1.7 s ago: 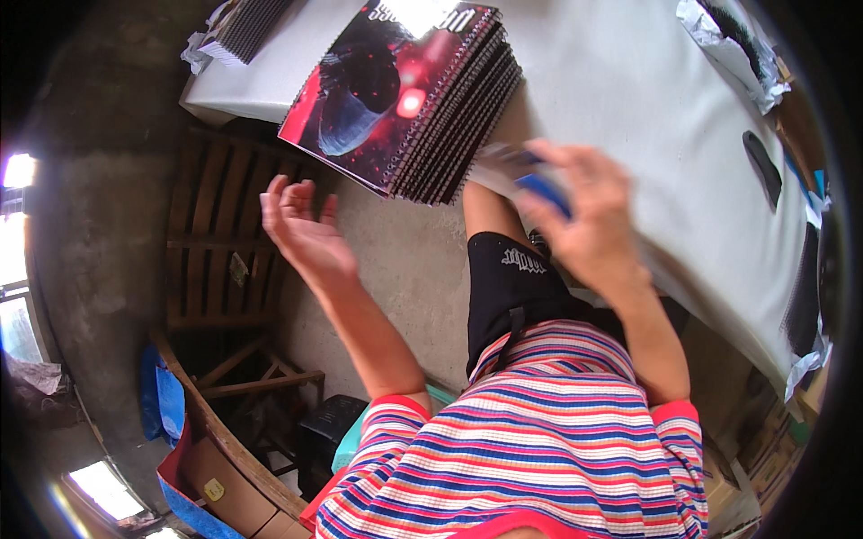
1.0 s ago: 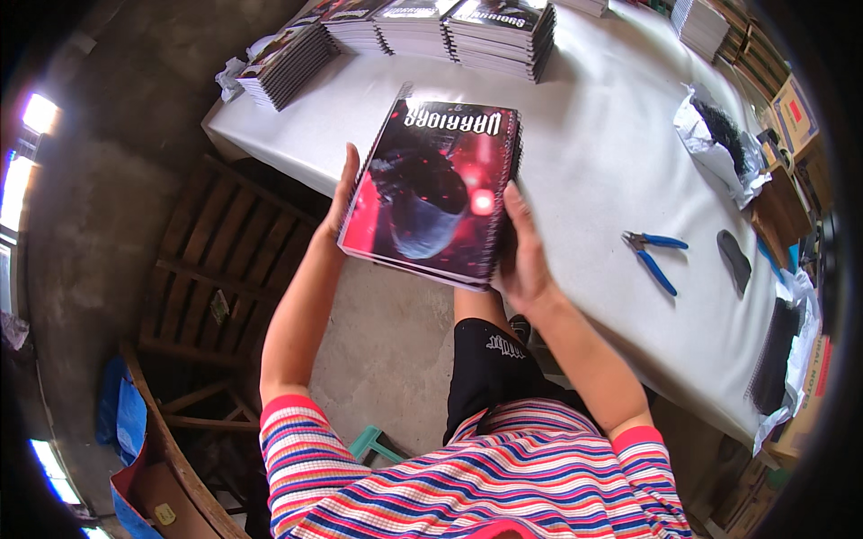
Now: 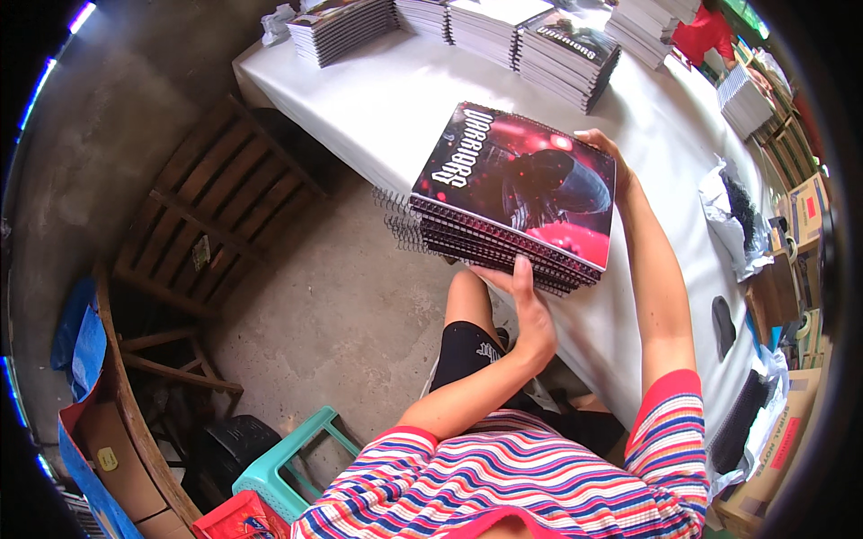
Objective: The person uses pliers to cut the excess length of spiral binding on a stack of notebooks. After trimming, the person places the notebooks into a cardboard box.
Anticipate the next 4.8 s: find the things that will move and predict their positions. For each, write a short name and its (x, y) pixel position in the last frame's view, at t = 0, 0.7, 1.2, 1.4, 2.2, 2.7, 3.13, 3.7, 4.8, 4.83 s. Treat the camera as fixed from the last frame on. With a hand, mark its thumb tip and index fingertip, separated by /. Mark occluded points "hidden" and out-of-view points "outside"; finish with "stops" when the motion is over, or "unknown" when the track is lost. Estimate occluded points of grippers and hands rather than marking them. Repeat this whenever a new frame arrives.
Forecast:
blue-handled cutting pliers: (652, 297) (652, 297) (652, 297) (652, 297) (652, 297) (652, 299) (501, 320) (484, 307) (489, 315) (491, 316)
left hand: (502, 266)/(486, 247) (424, 244)/(413, 230) (458, 288)/(439, 275) (426, 297)/(375, 234) (441, 269)/(403, 223) (448, 286)/(442, 280) (445, 281)/(440, 277) (448, 282)/(443, 277) (423, 297)/(429, 284) (424, 299)/(432, 285)
right hand: (579, 130)/(560, 147) (554, 281)/(573, 258) (568, 263)/(577, 225) (561, 270)/(633, 195) (580, 259)/(623, 191) (637, 319)/(660, 292) (502, 345)/(518, 305) (487, 329)/(498, 304) (496, 327)/(505, 299) (497, 328)/(508, 299)

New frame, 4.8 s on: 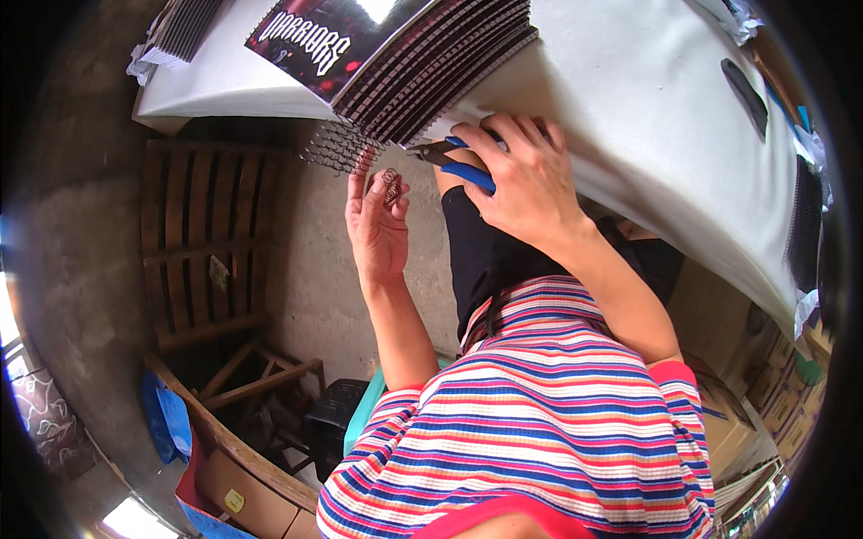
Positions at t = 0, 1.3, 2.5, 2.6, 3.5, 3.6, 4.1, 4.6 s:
blue-handled cutting pliers: (454, 160) (430, 154) (445, 147) (438, 145) (404, 110) (428, 140) stops
bunch of black spiral offcuts: (391, 186) (378, 177) (369, 180) (373, 175) (352, 171) (354, 169) (353, 171) (358, 160)
left hand: (372, 182)/(375, 163) (370, 160)/(368, 146) (352, 168)/(345, 148) (356, 168)/(347, 143) (353, 154)/(357, 141) (356, 155)/(356, 139) (357, 157)/(354, 141) (344, 160)/(351, 143)
right hand: (471, 171)/(460, 132) (443, 170)/(432, 128) (458, 153)/(446, 114) (454, 155)/(440, 113) (425, 115)/(400, 76) (443, 142)/(427, 100) (446, 150)/(432, 110) (449, 153)/(439, 124)

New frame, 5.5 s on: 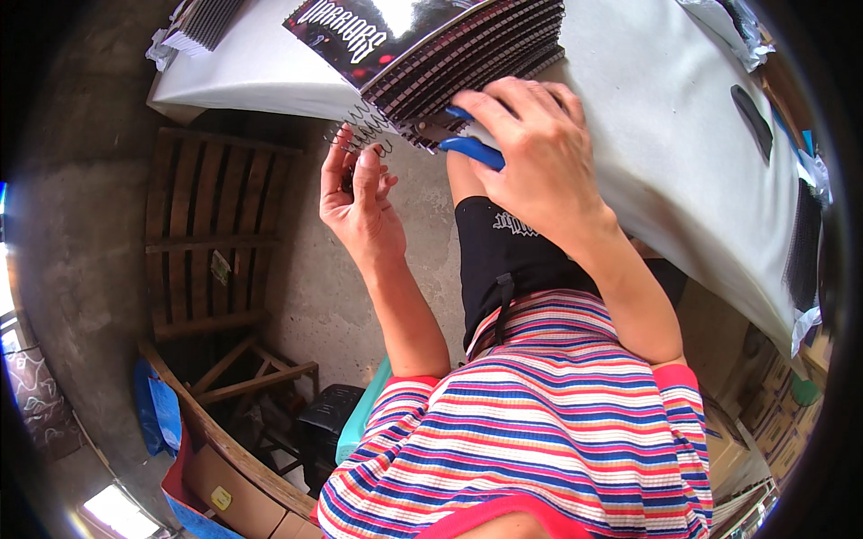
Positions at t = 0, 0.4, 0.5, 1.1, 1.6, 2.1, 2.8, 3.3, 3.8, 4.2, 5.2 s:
blue-handled cutting pliers: (461, 136) (449, 133) (449, 134) (448, 125) (448, 128) (451, 127) (440, 125) (741, 209) (731, 211) (734, 198) (486, 169)
bunch of black spiral offcuts: (357, 175) (363, 170) (364, 170) (367, 168) (370, 168) (357, 185) (356, 184) (739, 47) hidden hidden hidden
left hand: (364, 153)/(348, 131) (373, 150)/(363, 133) (374, 151)/(365, 135) (360, 152)/(349, 128) (359, 153)/(354, 134) (334, 174)/(326, 138) (337, 167)/(326, 147) (752, 54)/(745, 39) unknown
right hand: (471, 144)/(463, 100) (466, 146)/(458, 101) (469, 142)/(454, 104) (465, 139)/(457, 90) (465, 140)/(458, 94) (465, 137)/(458, 95) (458, 133)/(461, 111) (733, 215)/(752, 197) (722, 227)/(745, 202) (729, 217)/(751, 191) (493, 192)/(471, 154)

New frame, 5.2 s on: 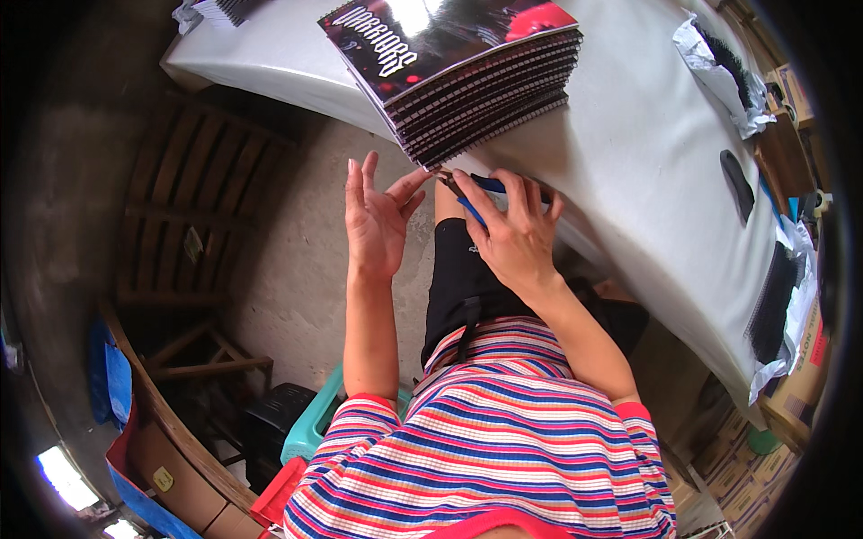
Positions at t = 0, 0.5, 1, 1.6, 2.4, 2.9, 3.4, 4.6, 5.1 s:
blue-handled cutting pliers: (471, 193) (459, 201) (460, 182) (466, 195) (453, 188) (460, 196) (454, 188) (450, 186) (452, 178)
left hand: (346, 163)/(381, 154) (351, 165)/(381, 155) (345, 161)/(380, 149) (368, 164)/(385, 146) (384, 164)/(384, 144) (387, 161)/(386, 142) (391, 157)/(386, 142) (390, 148)/(391, 137) (389, 147)/(390, 136)
right hand: (473, 216)/(459, 176) (445, 221)/(446, 178) (463, 203)/(448, 165) (464, 211)/(464, 172) (456, 199)/(458, 160) (444, 205)/(456, 172) (449, 200)/(455, 157) (430, 200)/(431, 174) (446, 190)/(450, 147)

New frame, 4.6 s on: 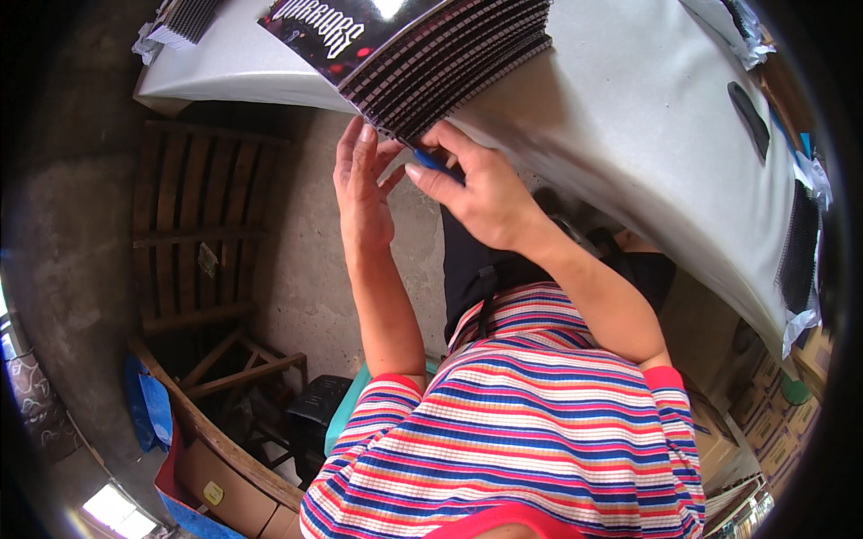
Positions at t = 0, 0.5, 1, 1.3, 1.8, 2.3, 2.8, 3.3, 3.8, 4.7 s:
stack of Warriors spiral notebooks: (410, 47) (410, 47) (410, 47) (410, 47) (410, 47) (410, 47) (410, 47) (410, 47) (410, 47) outside
blue-handled cutting pliers: (429, 159) (429, 150) (433, 152) (423, 152) (428, 148) (434, 150) (416, 135) (531, 115) (699, 132) (699, 132)
left hand: (361, 130)/(366, 117) (360, 129)/(365, 117) (350, 128)/(364, 113) (360, 124)/(369, 109) (350, 121)/(371, 105) (333, 123)/(359, 105) (321, 93)/(300, 103) (313, 119)/(320, 125) (359, 139)/(371, 136) outside
right hand: (414, 178)/(411, 149) (430, 163)/(423, 116) (429, 161)/(430, 110) (421, 161)/(417, 118) (423, 159)/(427, 107) (430, 162)/(432, 108) (422, 150)/(416, 103) (522, 123)/(528, 78) (654, 105)/(650, 77) outside

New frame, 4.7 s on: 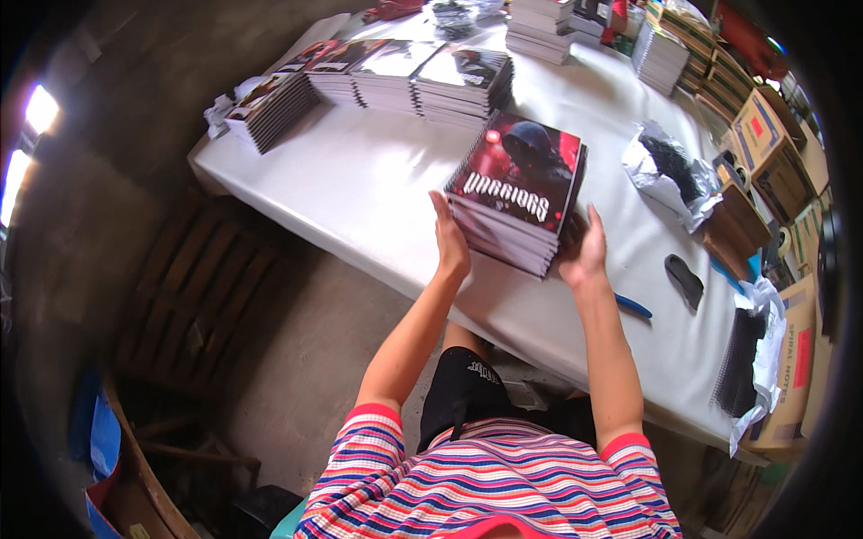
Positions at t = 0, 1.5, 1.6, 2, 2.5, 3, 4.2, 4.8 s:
stack of Warriors spiral notebooks: (516, 191) (570, 114) (570, 114) (570, 114) (570, 114) (570, 114) hidden hidden
left hand: (428, 195)/(451, 186) (465, 136)/(436, 134) (533, 123)/(478, 118) unknown
right hand: (594, 201)/(559, 196) (792, 288)/(786, 251) unknown

